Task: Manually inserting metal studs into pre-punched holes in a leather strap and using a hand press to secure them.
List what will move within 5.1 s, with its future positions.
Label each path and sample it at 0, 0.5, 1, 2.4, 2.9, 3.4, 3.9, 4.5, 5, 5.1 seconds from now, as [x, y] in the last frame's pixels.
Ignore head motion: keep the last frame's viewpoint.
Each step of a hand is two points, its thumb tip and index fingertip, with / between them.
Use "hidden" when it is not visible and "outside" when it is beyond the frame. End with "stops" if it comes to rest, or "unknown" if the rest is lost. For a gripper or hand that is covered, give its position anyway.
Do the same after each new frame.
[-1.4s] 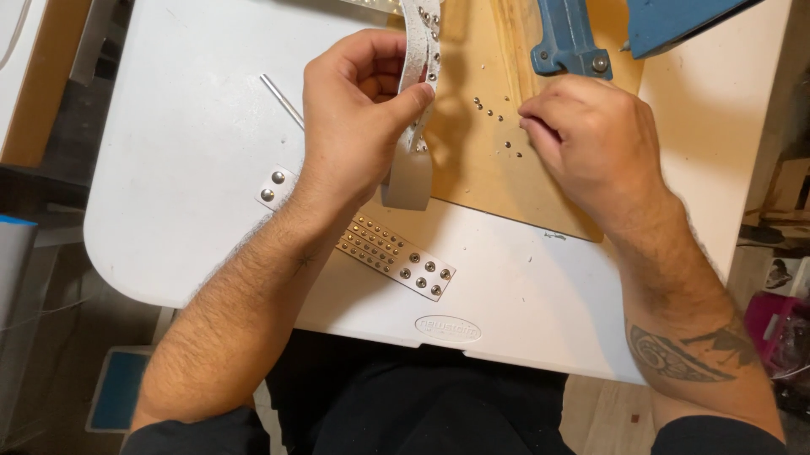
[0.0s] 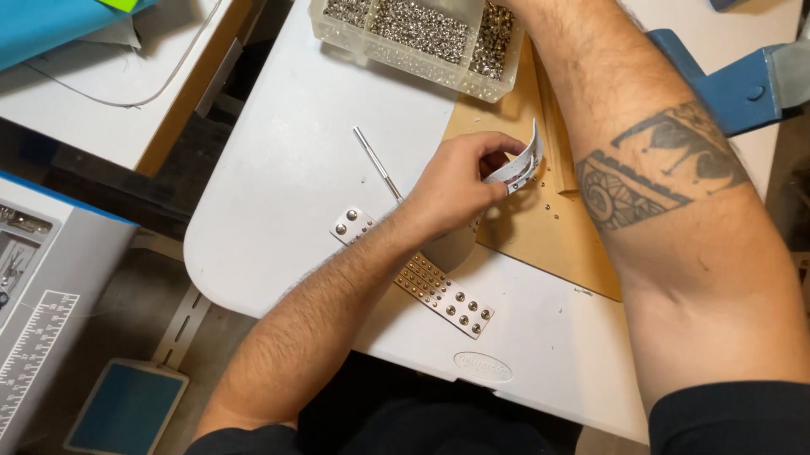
white leather strap with studs and holes: [516, 174] [512, 170] [495, 153] [504, 186] [512, 183] [512, 184] [516, 180] [520, 182] stops
left hand: [506, 187]/[526, 151] [502, 186]/[515, 150] [485, 166]/[503, 132] [509, 187]/[517, 146] [514, 189]/[518, 152] [512, 189]/[518, 153] [511, 189]/[530, 155] [519, 191]/[531, 163] [521, 189]/[534, 159] [520, 191]/[536, 157]

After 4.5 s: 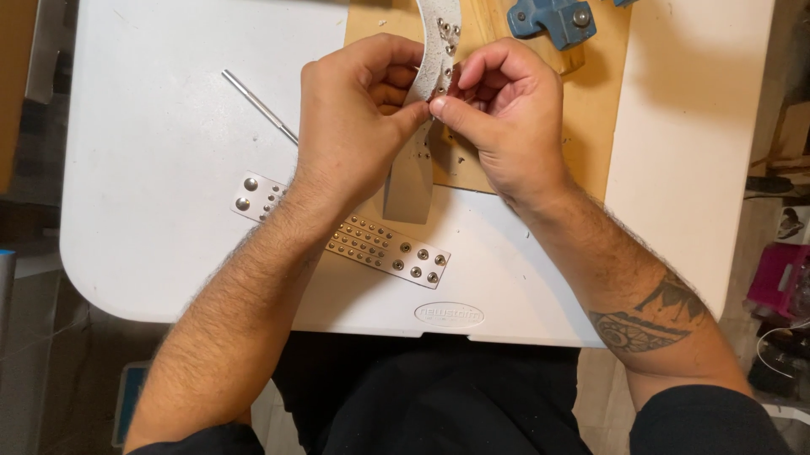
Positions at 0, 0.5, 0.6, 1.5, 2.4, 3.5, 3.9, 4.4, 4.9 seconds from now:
white leather strap with studs and holes: [425, 96] [426, 94] [428, 95] [409, 93] [410, 91] [419, 86] stops
small metal stud: [461, 161] [461, 161] [461, 161] [459, 163] [425, 104] hidden hidden hidden hidden
left hand: [430, 108]/[430, 67] [431, 106]/[434, 61] [430, 109]/[435, 58] [409, 98]/[397, 29] [415, 100]/[386, 7] [412, 105]/[406, 13] [411, 102]/[418, 16] [407, 107]/[433, 19] [416, 103]/[421, 21]
right hand: [428, 101]/[466, 85] [431, 99]/[479, 77] [435, 98]/[481, 78] [461, 164]/[464, 155] [418, 109]/[450, 90] [417, 111]/[456, 23] [422, 103]/[461, 26] [424, 108]/[463, 38] [424, 98]/[462, 39]

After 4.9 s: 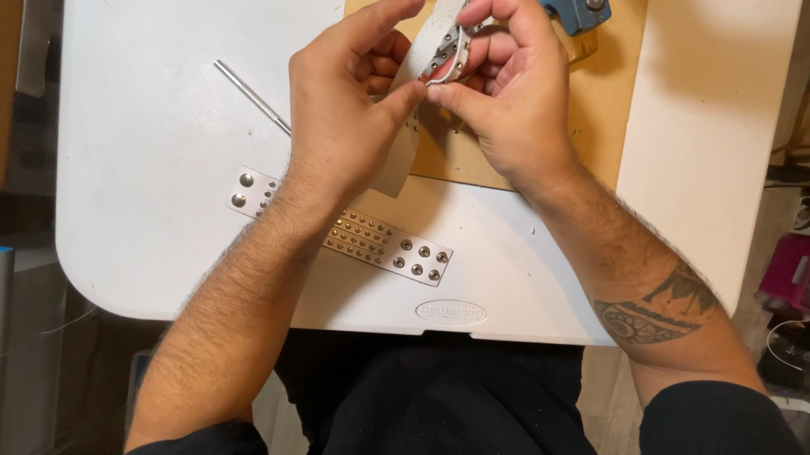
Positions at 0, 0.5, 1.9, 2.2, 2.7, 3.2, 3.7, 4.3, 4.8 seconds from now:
left hand: [417, 93]/[421, 5] [422, 88]/[416, 22] [414, 90]/[412, 32] [416, 87]/[409, 25] [422, 89]/[409, 22] [417, 92]/[415, 20] [430, 100]/[419, 27] [428, 92]/[413, 25] [438, 94]/[418, 35]
right hand: [425, 88]/[466, 24] [445, 75]/[480, 24] [456, 102]/[460, 106] [433, 91]/[443, 86] [423, 93]/[460, 69] [422, 93]/[453, 27] [432, 88]/[458, 30] [429, 86]/[466, 18] [425, 89]/[460, 22]

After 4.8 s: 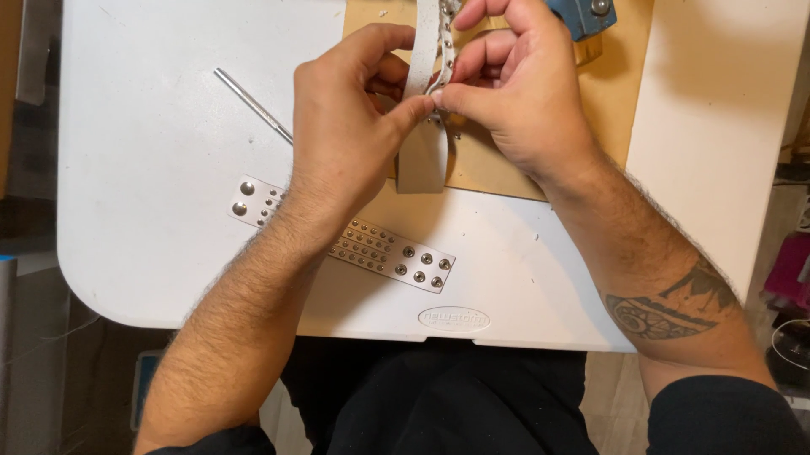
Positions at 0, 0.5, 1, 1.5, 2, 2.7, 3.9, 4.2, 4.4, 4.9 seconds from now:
white leather strap with studs and holes: [427, 83] [408, 81] [407, 80] [413, 92] [431, 89] stops
small metal stud: hidden [488, 125] [483, 120] [459, 104] [434, 114] [438, 110] stops
left hand: [441, 101]/[419, 43] [403, 94]/[413, 42] [406, 86]/[399, 48] [386, 115]/[404, 72] [431, 109]/[424, 55] [430, 107]/[427, 54] [437, 106]/[420, 57] stops
right hand: [427, 96]/[462, 29] [492, 119]/[496, 109] [486, 115]/[494, 110] [455, 100]/[470, 106] [430, 112]/[443, 112] [432, 105]/[447, 107] [432, 109]/[453, 108] [435, 98]/[452, 102] [443, 99]/[451, 105] [443, 95]/[458, 113]

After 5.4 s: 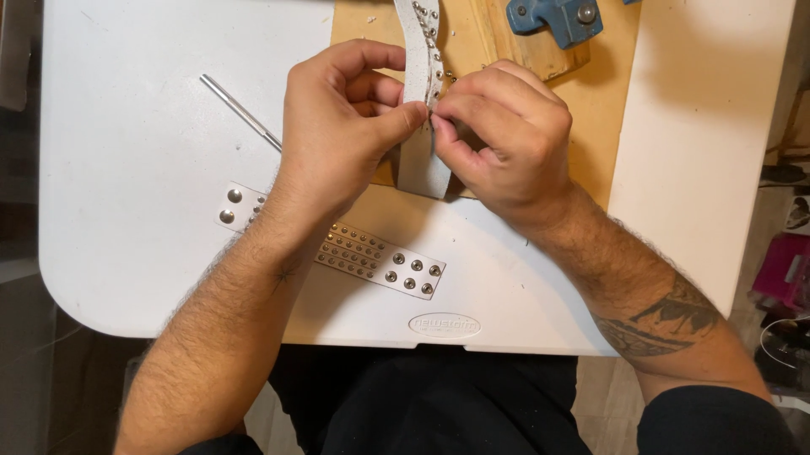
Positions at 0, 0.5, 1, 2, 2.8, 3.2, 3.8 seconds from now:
white leather strap with studs and holes: [421, 91] [420, 94] [422, 95] [426, 93] [403, 83] [410, 89] [410, 94]
left hand: [424, 110]/[408, 65] [427, 116]/[409, 63] [426, 113]/[409, 61] [432, 115]/[411, 66] [401, 90]/[396, 41] [400, 111]/[392, 33] [402, 128]/[405, 48]
right hand: [435, 104]/[442, 114] [435, 107]/[439, 124] [434, 106]/[434, 114] [430, 110]/[455, 78] [491, 83]/[488, 83] [524, 130]/[522, 123] [451, 144]/[453, 138]

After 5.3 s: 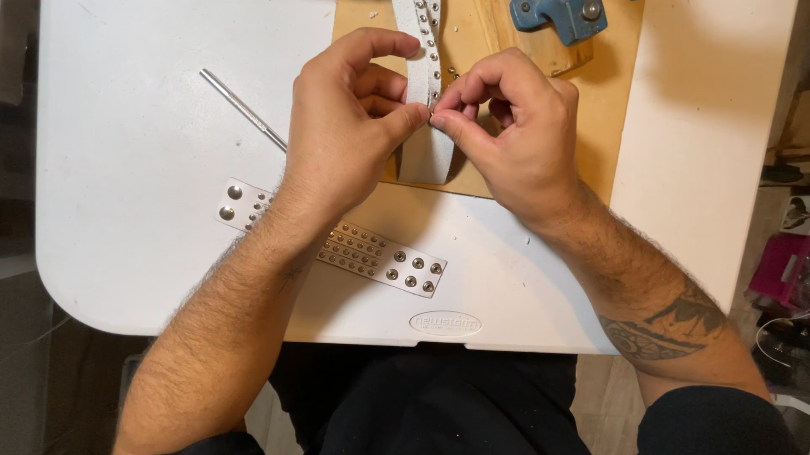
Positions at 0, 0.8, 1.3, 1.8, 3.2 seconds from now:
white leather strap with studs and holes: [424, 88] [431, 89] [418, 91] [412, 99] [413, 103]
left hand: [420, 111]/[420, 56] [436, 116]/[424, 69] [407, 110]/[410, 60] [387, 99]/[390, 61] [402, 74]/[418, 27]
right hand: [433, 110]/[464, 105] [441, 114]/[468, 91] [516, 60]/[508, 69] [510, 48]/[512, 64] [523, 86]/[519, 85]

